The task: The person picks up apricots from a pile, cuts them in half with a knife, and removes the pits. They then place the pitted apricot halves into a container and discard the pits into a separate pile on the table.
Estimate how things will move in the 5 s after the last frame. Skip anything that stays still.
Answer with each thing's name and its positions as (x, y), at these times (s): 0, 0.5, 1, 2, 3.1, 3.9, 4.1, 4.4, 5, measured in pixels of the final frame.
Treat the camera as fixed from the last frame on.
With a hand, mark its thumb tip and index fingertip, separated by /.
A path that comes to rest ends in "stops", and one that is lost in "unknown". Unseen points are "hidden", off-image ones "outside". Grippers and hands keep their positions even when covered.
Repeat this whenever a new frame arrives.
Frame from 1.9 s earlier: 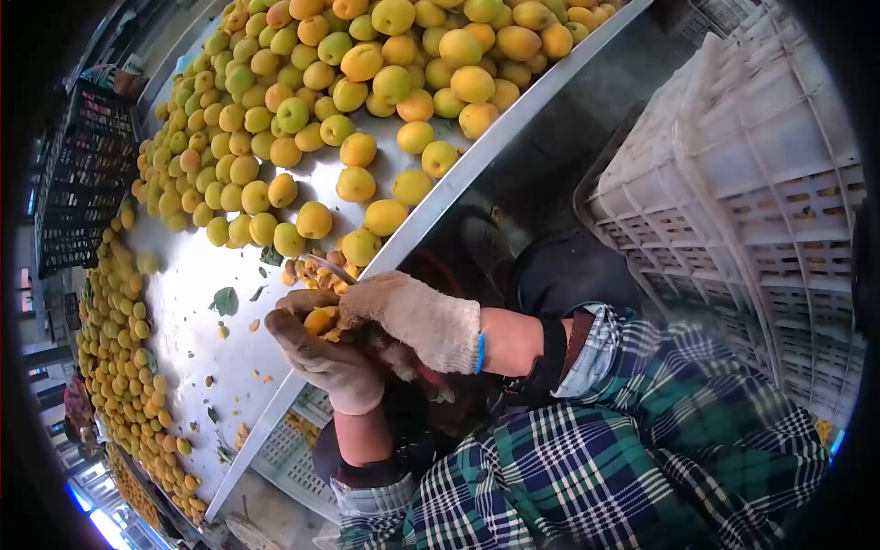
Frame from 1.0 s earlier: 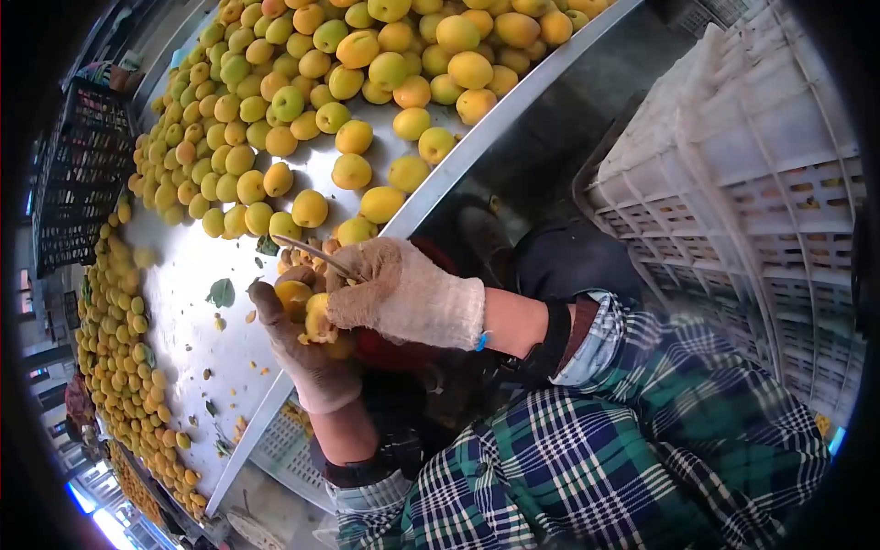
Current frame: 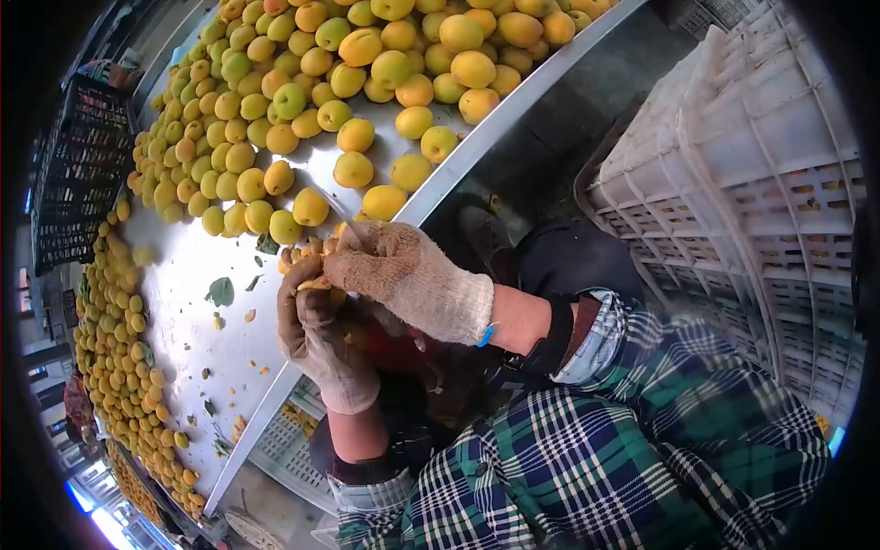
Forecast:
red-handled curved knife: (363, 239) (337, 278) (356, 256) (397, 213) (471, 136) (427, 134) (408, 136) (335, 234) (305, 293)
yellow apricot: (319, 289) (320, 307) (314, 282) (306, 316) hidden hidden hidden hidden hidden
yellow-green apricot: (356, 135) (356, 135) (356, 135) (356, 135) (356, 135) (360, 146) (314, 156) (293, 256) (268, 311)
left hand: (305, 298)/(315, 260) (284, 294)/(300, 260) (294, 286)/(293, 255) (251, 295)/(289, 264) (254, 422)/(243, 401) (357, 160)/(335, 152) (326, 184)/(305, 153) (276, 277)/(285, 223) (252, 311)/(276, 276)
right hand: (330, 271)/(325, 277) (314, 307)/(321, 286) (323, 253)/(340, 267) (357, 214)/(350, 198) (490, 84)/(481, 86) (404, 150)/(407, 145) (390, 153)/(377, 142) (334, 259)/(327, 212) (314, 310)/(291, 251)

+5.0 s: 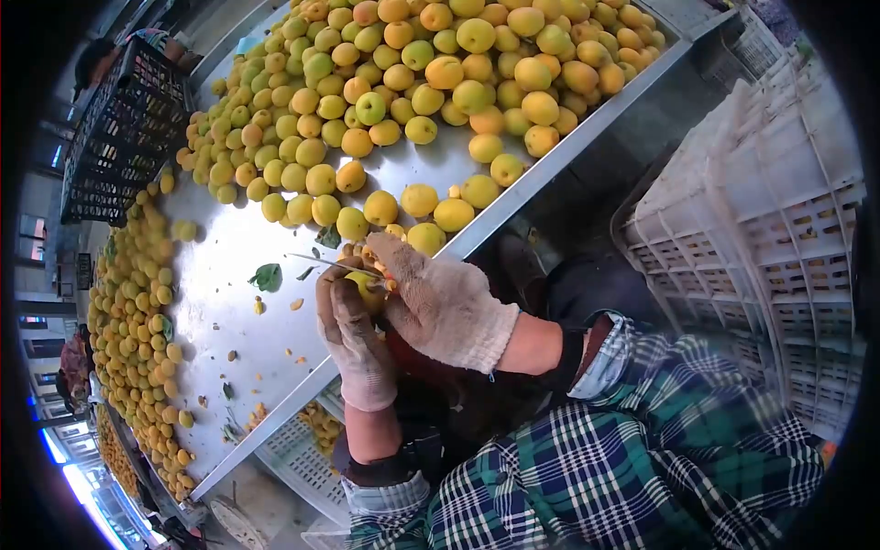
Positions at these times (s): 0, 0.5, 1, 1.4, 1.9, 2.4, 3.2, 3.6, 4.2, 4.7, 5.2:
red-handled curved knife: (385, 282) (393, 284) (387, 296) (389, 302) (391, 308) (376, 318) (377, 316) (408, 298) (414, 302) (422, 305) (419, 291)
yellow-green apricot: (363, 287) (382, 292) (339, 296) (339, 291) (352, 293) (328, 295) (346, 298) (390, 285) (402, 289) (415, 297) (407, 295)
left hand: (340, 287)/(358, 263) (347, 285)/(366, 274) (286, 291)/(341, 267) (286, 292)/(333, 258) (307, 295)/(339, 256) (293, 304)/(337, 272) (340, 289)/(329, 261) (409, 285)/(380, 258) (429, 290)/(391, 262) (433, 300)/(400, 266) (362, 291)/(380, 275)
right hand: (389, 298)/(379, 241) (387, 312)/(388, 263) (382, 318)/(382, 252) (379, 318)/(384, 247) (379, 323)/(380, 257) (373, 331)/(371, 262) (384, 326)/(373, 254) (404, 304)/(402, 273) (413, 288)/(409, 264) (415, 300)/(409, 287) (428, 323)/(422, 308)

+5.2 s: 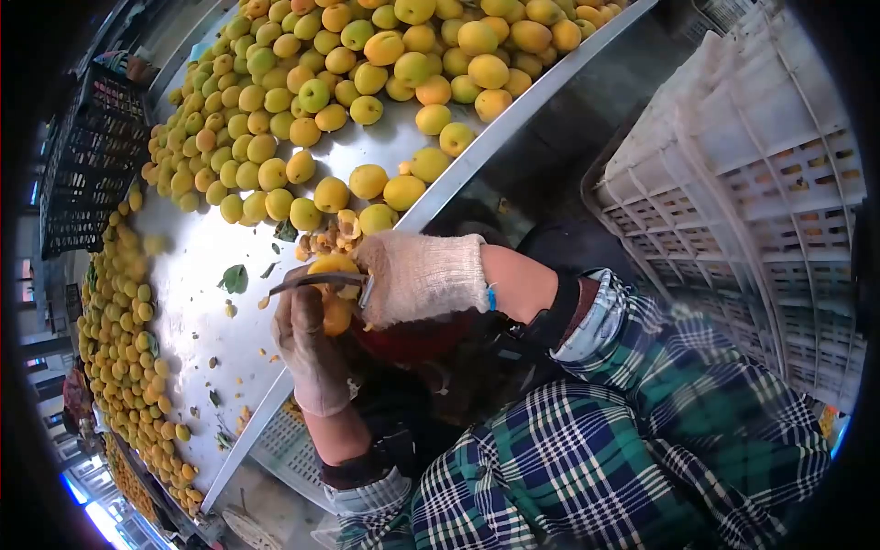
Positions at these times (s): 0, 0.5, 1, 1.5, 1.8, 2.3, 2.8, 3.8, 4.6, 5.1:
red-handled curved knife: (363, 280) (364, 244) (354, 280) (429, 168) (448, 154) (439, 135) (389, 167) (442, 173) (346, 283) (408, 197)
yellow-green apricot: (334, 289) (333, 282) (312, 275) (355, 290) (379, 287) (396, 296) (394, 299) (388, 307) (352, 324) (240, 393)
left hand: (297, 288)/(323, 269) (326, 284)/(316, 262) (329, 278)/(320, 250) (331, 278)/(351, 239) (332, 263)/(389, 258) (372, 273)/(370, 264) (385, 280)/(406, 273) (323, 270)/(399, 262) (270, 285)/(347, 250) (231, 382)/(240, 377)
right hand: (374, 314)/(370, 298) (334, 288)/(327, 258) (331, 288)/(312, 230) (422, 105)/(374, 123) (423, 102)/(389, 113) (402, 148)/(377, 136) (352, 204)/(333, 171) (441, 113)/(420, 152) (338, 298)/(341, 283) (373, 167)/(366, 156)

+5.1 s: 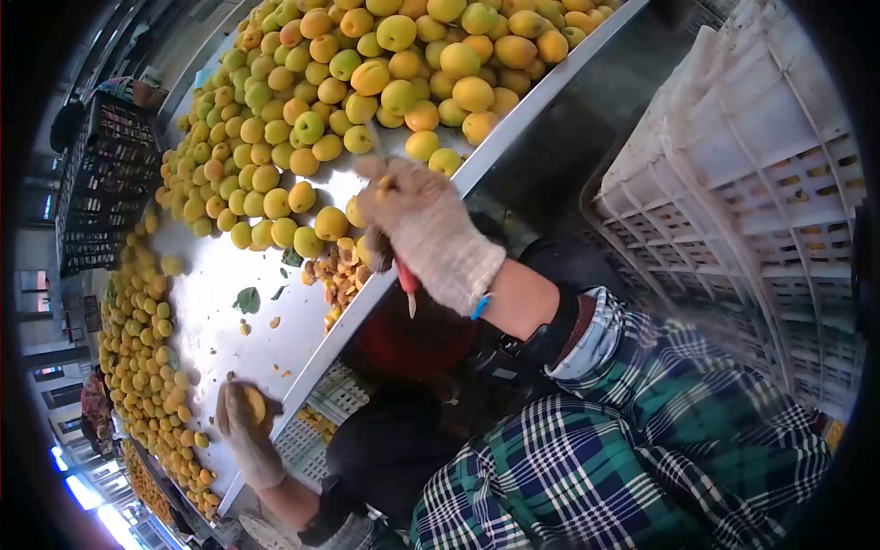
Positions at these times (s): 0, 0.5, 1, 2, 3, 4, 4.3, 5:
red-handled curved knife: (393, 227) (392, 191) (387, 196) (327, 301) (339, 309) (329, 316) stops
yellow apricot: (330, 223) (330, 223) (328, 224) (307, 315) (300, 320) (280, 309) stops
left hand: (243, 394)/(252, 390) (234, 395)/(224, 380) (321, 242)/(324, 199) (280, 315)/(305, 283) (288, 322)/(305, 299) (257, 321)/(271, 279) (259, 331)/(277, 281) (280, 321)/(295, 288)
right hand: (358, 202)/(353, 190) (370, 198)/(359, 179) (380, 205)/(376, 171) (334, 318)/(317, 262) (329, 332)/(326, 269) (325, 334)/(326, 270) (331, 340)/(328, 273) (332, 336)/(322, 270)

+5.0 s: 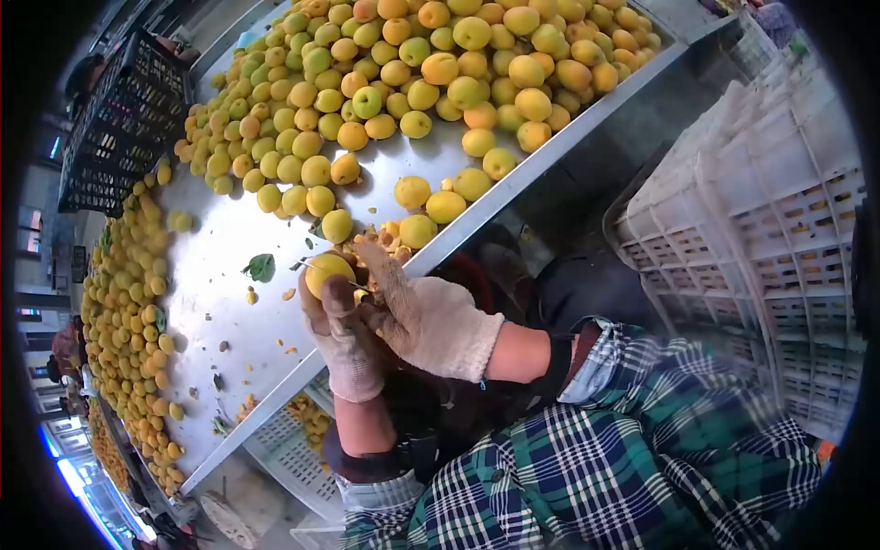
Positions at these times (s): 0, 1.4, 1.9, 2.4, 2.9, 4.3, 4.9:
red-handled curved knife: (374, 294) (393, 306) (402, 324) (388, 306) (397, 309) (401, 273) (403, 279)
yellow apricot: (329, 276) (381, 294) (390, 312) (367, 291) (380, 295) (379, 320) (354, 286)
left hand: (325, 283)/(335, 255) (411, 294)/(381, 272) (416, 315)/(387, 284) (388, 302)/(350, 254) (411, 296)/(378, 270) (414, 317)/(377, 275) (302, 284)/(339, 247)
right hand: (371, 311)/(371, 241) (395, 311)/(392, 298) (404, 340)/(400, 319) (398, 305)/(390, 269) (401, 302)/(400, 280) (368, 311)/(376, 304) (363, 304)/(355, 259)

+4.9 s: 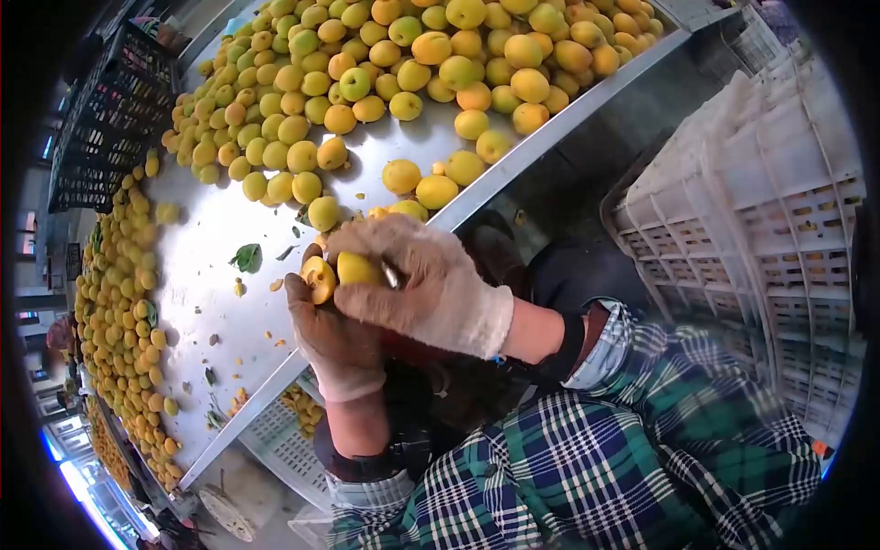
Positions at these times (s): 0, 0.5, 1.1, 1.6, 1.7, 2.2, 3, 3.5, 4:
red-handled curved knife: (390, 269) (427, 228) (495, 180) (488, 168) (488, 156) (498, 173) (473, 199) (449, 209) (366, 309)
yellow apricot: (340, 276) (349, 297) (420, 300) (433, 302) (432, 299) (429, 300) (444, 338) (369, 286) (368, 330)
left hand: (287, 275)/(324, 235) (300, 276)/(353, 254) (362, 260)/(428, 269) (390, 260)/(421, 258) (394, 263)/(423, 274) (391, 264)/(420, 272) (415, 281)/(455, 316) (324, 253)/(378, 256) (303, 260)/(353, 249)
right hand: (348, 297)/(339, 248) (418, 169)/(371, 190) (513, 110)/(437, 156) (452, 197)/(412, 199) (436, 186)/(405, 187) (504, 110)/(459, 165) (486, 117)/(467, 179) (396, 173)/(387, 193) (373, 308)/(349, 277)

